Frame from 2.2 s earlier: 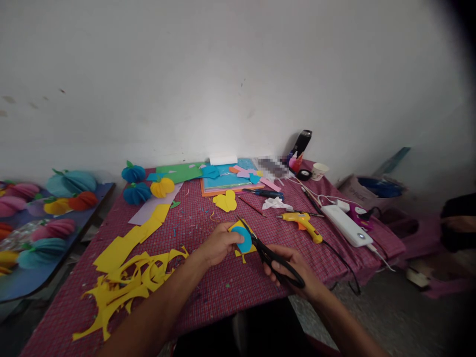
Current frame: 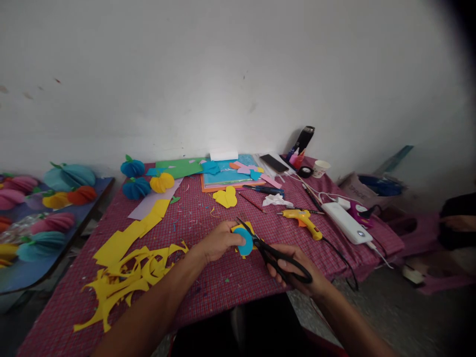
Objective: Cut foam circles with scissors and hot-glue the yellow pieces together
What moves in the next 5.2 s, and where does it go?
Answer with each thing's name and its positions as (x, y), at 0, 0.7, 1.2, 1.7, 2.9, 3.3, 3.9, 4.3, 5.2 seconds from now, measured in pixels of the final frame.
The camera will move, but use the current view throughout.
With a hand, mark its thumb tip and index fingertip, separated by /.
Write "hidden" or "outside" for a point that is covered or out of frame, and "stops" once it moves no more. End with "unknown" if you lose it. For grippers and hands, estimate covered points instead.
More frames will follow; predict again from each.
black-handled scissors: (273, 255) (273, 256) (272, 256) (274, 258) (274, 261) (274, 262) (274, 262) (279, 265) (274, 260)
blue foam circle: (244, 241) (244, 242) (244, 243) (244, 245) (244, 248) (244, 250) stops
left hand: (245, 243)/(246, 237) (245, 245)/(247, 240) (245, 246)/(245, 241) (244, 248)/(246, 243) (245, 251)/(247, 248) (245, 253)/(251, 250) (244, 254)/(247, 250) stops
right hand: (277, 262)/(264, 255) (277, 264)/(267, 259) (275, 264)/(266, 259) (276, 267)/(267, 261) (275, 270)/(266, 260) (276, 271)/(265, 259) (276, 274)/(265, 260) (278, 277)/(268, 264) (276, 270)/(266, 260)

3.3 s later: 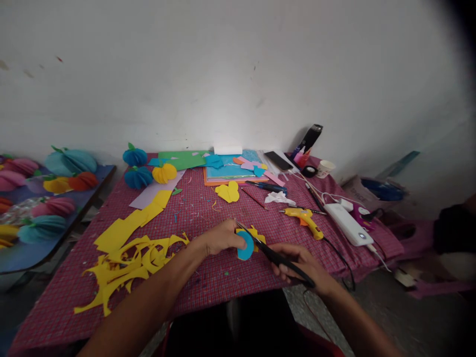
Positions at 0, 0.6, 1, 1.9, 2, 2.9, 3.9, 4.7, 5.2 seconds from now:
black-handled scissors: (275, 258) (275, 258) (280, 262) (275, 256) (276, 257) (274, 235) (277, 242) (295, 234) (275, 242)
blue foam circle: (245, 245) (245, 247) (245, 246) (245, 247) (245, 247) (246, 240) (247, 230) (244, 226) (245, 226)
left hand: (246, 247)/(252, 245) (245, 249)/(249, 245) (246, 249)/(250, 244) (246, 250)/(247, 246) (246, 250)/(247, 245) (246, 241)/(245, 239) (249, 229)/(242, 229) (248, 225)/(241, 225) (248, 223)/(240, 224)
right hand: (277, 267)/(266, 255) (276, 270)/(266, 256) (280, 273)/(268, 260) (277, 267)/(266, 255) (277, 269)/(266, 256) (266, 240)/(262, 239) (286, 253)/(281, 243) (304, 248)/(292, 236) (277, 259)/(269, 236)

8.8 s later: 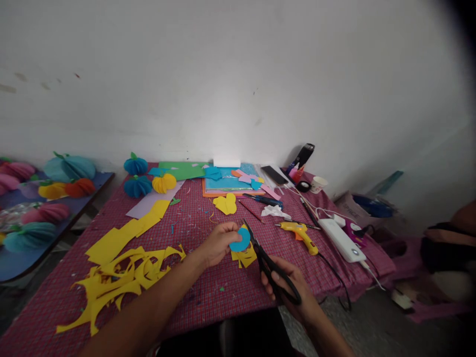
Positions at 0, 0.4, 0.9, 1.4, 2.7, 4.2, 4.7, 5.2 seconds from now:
blue foam circle: (241, 240) (242, 240) (240, 240) (241, 240) (241, 242) (241, 248) stops
left hand: (244, 239)/(239, 238) (244, 239)/(239, 238) (244, 240)/(239, 238) (244, 240)/(239, 238) (243, 242)/(238, 241) (243, 247)/(240, 245) (242, 247)/(241, 245) (242, 252)/(244, 249)
right hand: (270, 273)/(262, 264) (270, 273)/(261, 267) (272, 273)/(262, 263) (271, 274)/(262, 263) (271, 274)/(263, 265) (275, 277)/(266, 271) (276, 279)/(267, 271) (280, 283)/(269, 273)

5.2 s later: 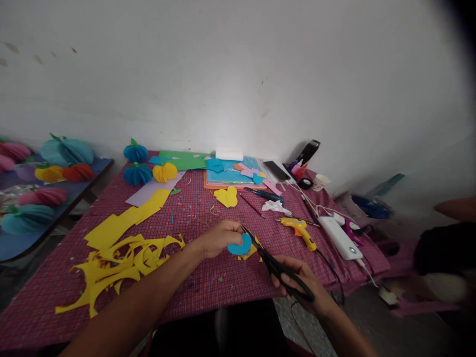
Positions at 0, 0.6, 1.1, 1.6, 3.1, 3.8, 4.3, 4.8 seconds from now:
left hand: (242, 244)/(244, 241) (243, 248)/(251, 247) (243, 250)/(253, 250) (243, 250)/(252, 249) (244, 242)/(240, 239) (246, 235)/(241, 233) stops
right hand: (279, 276)/(268, 266) (279, 276)/(266, 263) (281, 277)/(267, 266) (278, 277)/(267, 266) (276, 274)/(265, 263) (282, 270)/(270, 257) (281, 269)/(270, 259) (279, 266)/(268, 257)

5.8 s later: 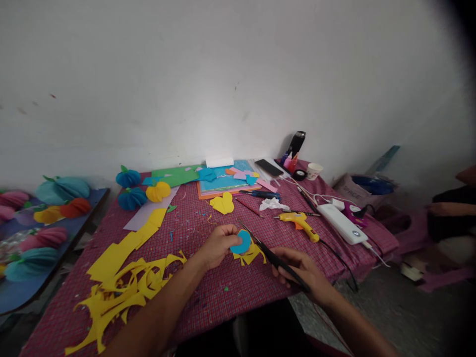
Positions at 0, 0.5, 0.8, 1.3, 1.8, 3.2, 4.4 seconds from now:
black-handled scissors: (275, 259) (277, 252) (279, 244) (283, 250) stops
blue foam circle: (241, 242) (239, 236) (228, 219) (233, 223) (212, 208) (177, 194) (216, 224)
yellow foam offcut: (251, 255) (251, 255) (251, 255) (251, 255) (251, 255) (185, 261) (193, 261)
yellow foam circle: hidden (242, 229) (241, 227) (240, 224) (222, 198) (227, 200) (227, 200)
left hand: (244, 241)/(239, 240) (242, 235)/(235, 235) (229, 219)/(227, 219) (234, 223)/(236, 225) (210, 206)/(212, 210) (180, 193)/(177, 201) (221, 221)/(216, 225)
right hand: (277, 267)/(268, 258) (276, 258)/(267, 244) (288, 250)/(280, 240) (236, 222)/(241, 232) (221, 204)/(225, 216) (198, 251)/(198, 249) (267, 240)/(268, 235)

